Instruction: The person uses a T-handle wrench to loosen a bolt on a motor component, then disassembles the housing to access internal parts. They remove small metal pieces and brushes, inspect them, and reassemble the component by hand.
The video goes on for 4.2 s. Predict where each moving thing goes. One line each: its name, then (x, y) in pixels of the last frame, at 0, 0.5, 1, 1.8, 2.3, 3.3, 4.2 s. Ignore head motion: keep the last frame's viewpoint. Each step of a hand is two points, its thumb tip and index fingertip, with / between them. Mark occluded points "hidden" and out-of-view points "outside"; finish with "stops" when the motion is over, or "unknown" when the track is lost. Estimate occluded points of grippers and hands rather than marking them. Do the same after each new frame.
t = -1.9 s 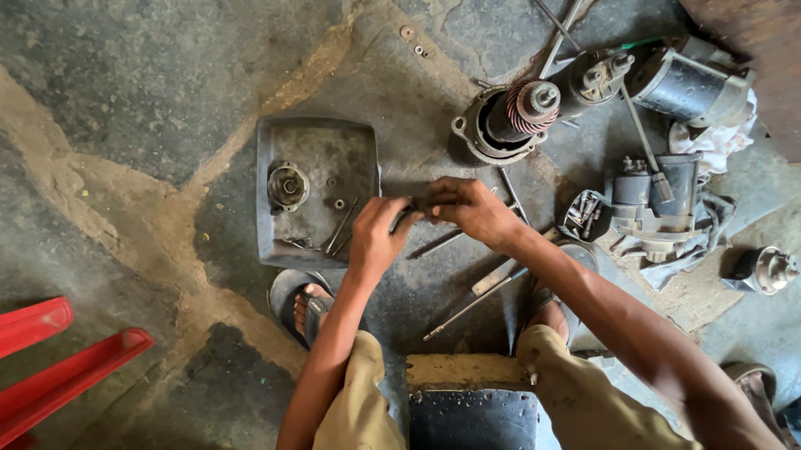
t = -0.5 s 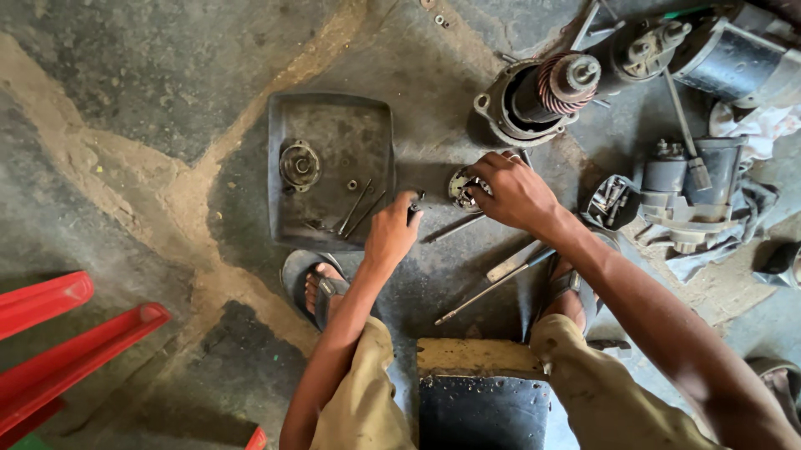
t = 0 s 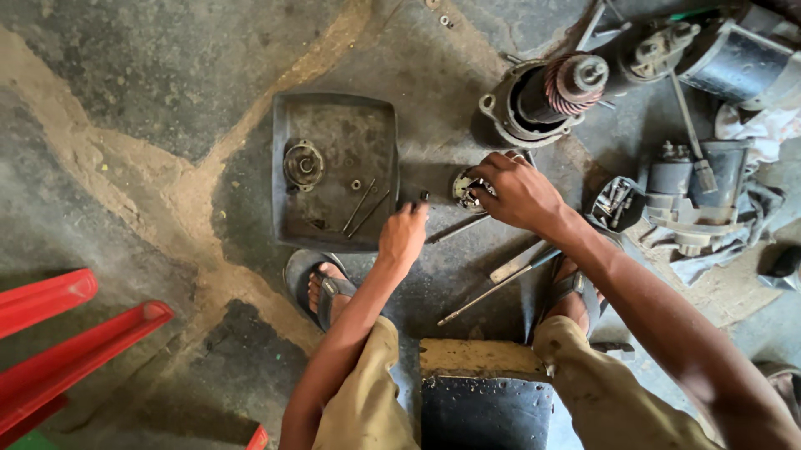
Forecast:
small dark metal brush clip: (318, 224) (318, 224) (323, 222) (330, 218) (426, 196) (415, 193) (412, 183)
left hand: (424, 212)/(424, 205) (416, 214)/(416, 208) (327, 216)/(312, 213) (333, 218)/(325, 217) (417, 198)/(417, 184) (420, 199)/(417, 178) (364, 188)/(361, 172)
right hand: (474, 194)/(471, 176) (478, 193)/(473, 175) (477, 193)/(474, 176) (475, 193)/(475, 176) (433, 212)/(424, 186) (462, 183)/(450, 165) (462, 198)/(453, 185)

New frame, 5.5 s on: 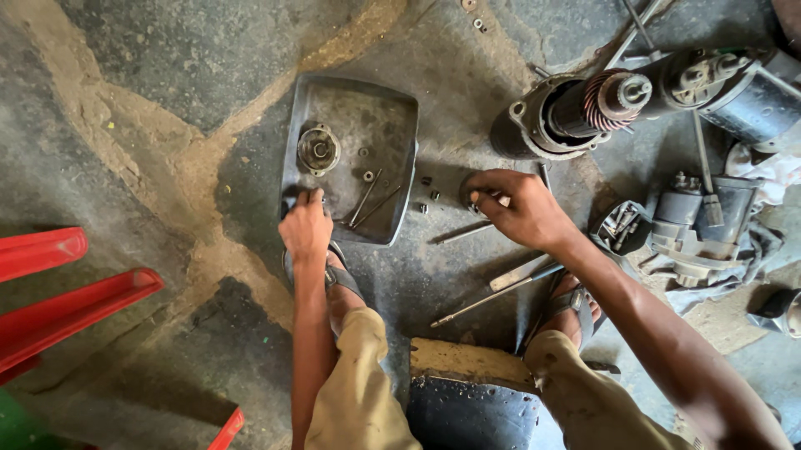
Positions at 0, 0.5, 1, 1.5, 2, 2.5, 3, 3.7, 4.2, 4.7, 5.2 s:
small cylindrical motor housing with brush plate: (482, 196) (491, 187) (491, 187) (491, 187) (491, 187) (491, 187) (491, 187) (491, 211) stops
small metal brush holder piece: (308, 194) (360, 198) (451, 206) (452, 196) (450, 198) (458, 204) (485, 213) (501, 225) (497, 231) (495, 236) (496, 238)
left hand: (323, 206)/(319, 191) (433, 215)/(433, 191) (448, 223)/(441, 168) (443, 210)/(424, 166) (440, 204)/(432, 171) (449, 205)/(448, 179) (475, 226)/(461, 168) (500, 238)/(482, 190) (478, 237)/(489, 217) stops
right hand: (476, 199)/(470, 187) (454, 223)/(443, 193) (465, 210)/(459, 188) (465, 203)/(459, 185) (464, 213)/(463, 188) (471, 208)/(465, 191) (493, 207)/(486, 191) (507, 232)/(506, 219) (501, 243)/(502, 229) (493, 250)/(499, 233) (501, 253)/(500, 235)

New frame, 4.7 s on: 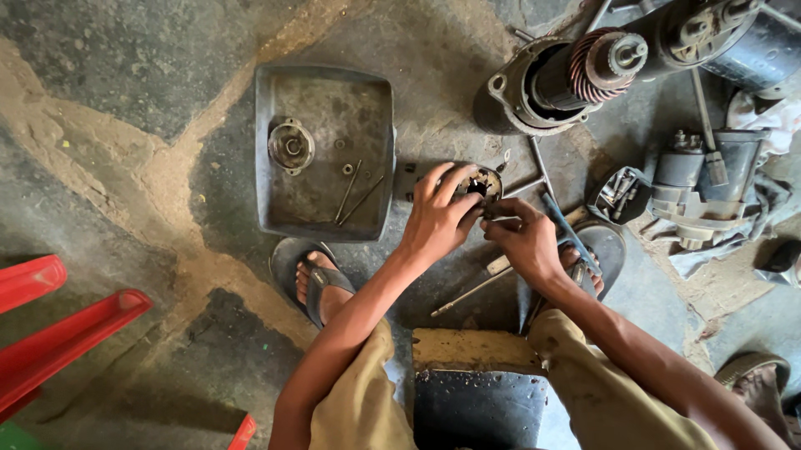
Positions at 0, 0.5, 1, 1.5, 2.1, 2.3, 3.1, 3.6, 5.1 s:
left hand: (474, 213)/(477, 197) (472, 211)/(477, 198) (468, 212)/(479, 200) (471, 211)/(480, 198) (470, 221)/(481, 201) (470, 223)/(482, 200) (480, 224)/(483, 198) (474, 220)/(484, 175) (464, 204)/(478, 182)
right hand: (486, 228)/(490, 209) (493, 230)/(492, 211) (496, 221)/(499, 200) (490, 219)/(496, 202) (485, 216)/(492, 200) stops

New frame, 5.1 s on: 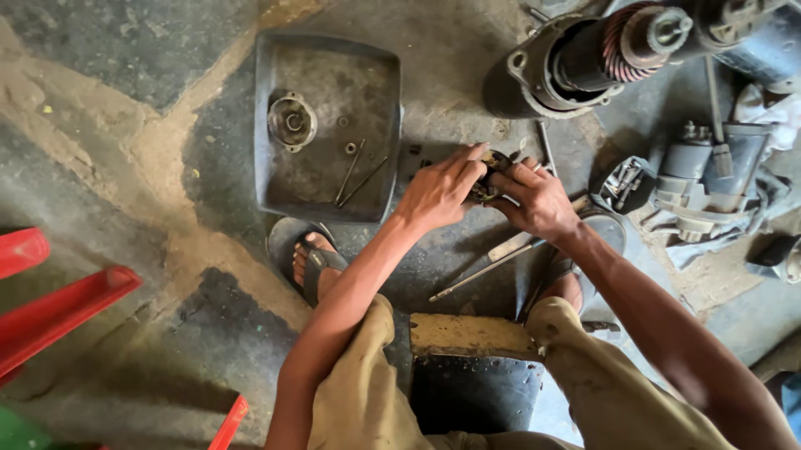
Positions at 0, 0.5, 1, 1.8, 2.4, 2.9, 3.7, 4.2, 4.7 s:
small metal brush holder piece: hidden hidden hidden (501, 168) (501, 162) (498, 148) (517, 142) (531, 171) (517, 159)
left hand: (463, 190)/(479, 168) (452, 196)/(474, 177) (465, 198)/(482, 175) (395, 45)/(378, 25) (399, 35)/(396, 36) (379, 19)/(389, 21) (476, 153)/(481, 135) (517, 182)/(523, 162) (502, 170)/(506, 152)
right hand: (493, 208)/(490, 182) (482, 206)/(483, 193) (496, 184)/(497, 162) (501, 178)/(519, 171) (498, 170)/(516, 163) (500, 154)/(511, 149) (521, 158)/(529, 132) (524, 184)/(537, 165) (524, 167)/(517, 157)

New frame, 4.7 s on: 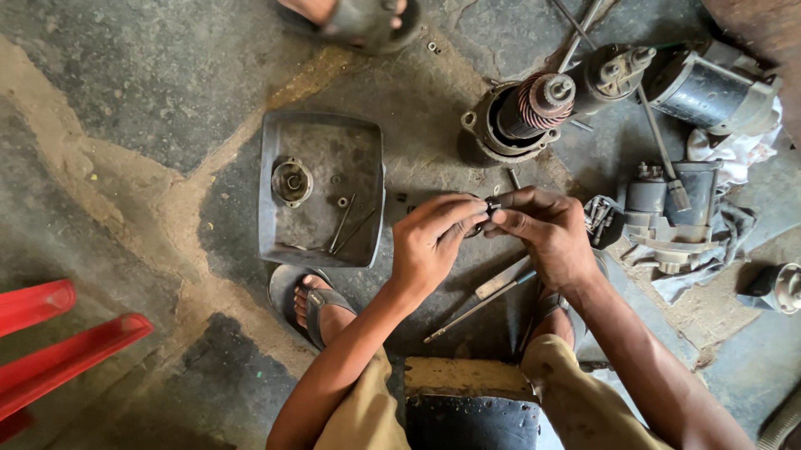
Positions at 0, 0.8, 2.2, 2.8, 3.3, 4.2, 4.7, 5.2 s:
small metal brush holder piece: (492, 207) hidden (474, 233) (466, 237) (468, 235) hidden hidden hidden
left hand: (478, 217)/(479, 201) (478, 227)/(496, 201) (462, 239)/(467, 223) (460, 233)/(465, 224) (462, 232)/(465, 225) (456, 233)/(462, 225) (469, 247)/(467, 228) (458, 251)/(465, 227)
right hand: (500, 214)/(494, 206) (491, 222)/(477, 214) (479, 245)/(484, 222) (468, 248)/(475, 228) (469, 248)/(476, 227) (464, 244)/(472, 224) (475, 245)/(471, 225) (466, 244)/(474, 228)

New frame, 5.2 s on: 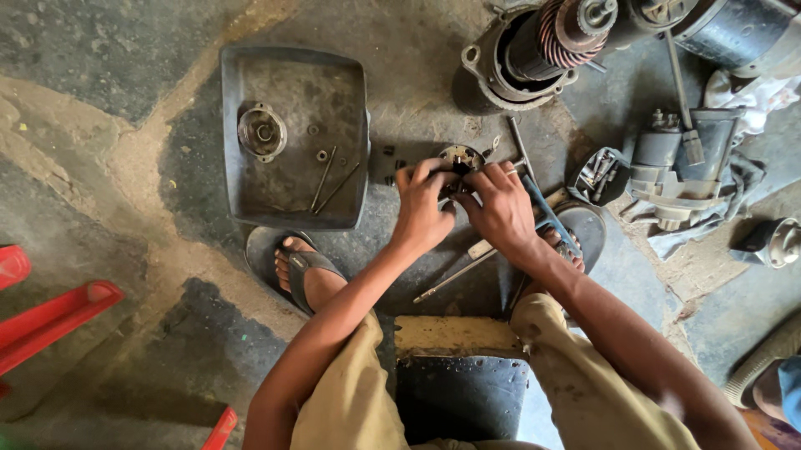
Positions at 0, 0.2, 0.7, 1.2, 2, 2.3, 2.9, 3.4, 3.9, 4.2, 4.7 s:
left hand: (448, 204)/(456, 178) (459, 209)/(454, 177) (457, 191)/(453, 181) (459, 199)/(459, 176) (460, 193)/(463, 178) (464, 196)/(456, 177) (458, 200)/(452, 172) (456, 198)/(453, 170) (461, 198)/(456, 170) (460, 199)/(457, 169) (451, 197)/(455, 171)
right hand: (456, 197)/(466, 179) (455, 198)/(469, 181) (459, 190)/(467, 181) (457, 189)/(468, 180) (465, 188)/(470, 186) (466, 194)/(471, 177) (478, 199)/(469, 174) (468, 194)/(464, 173) (476, 195)/(470, 174) (480, 191)/(471, 171) (474, 204)/(469, 173)

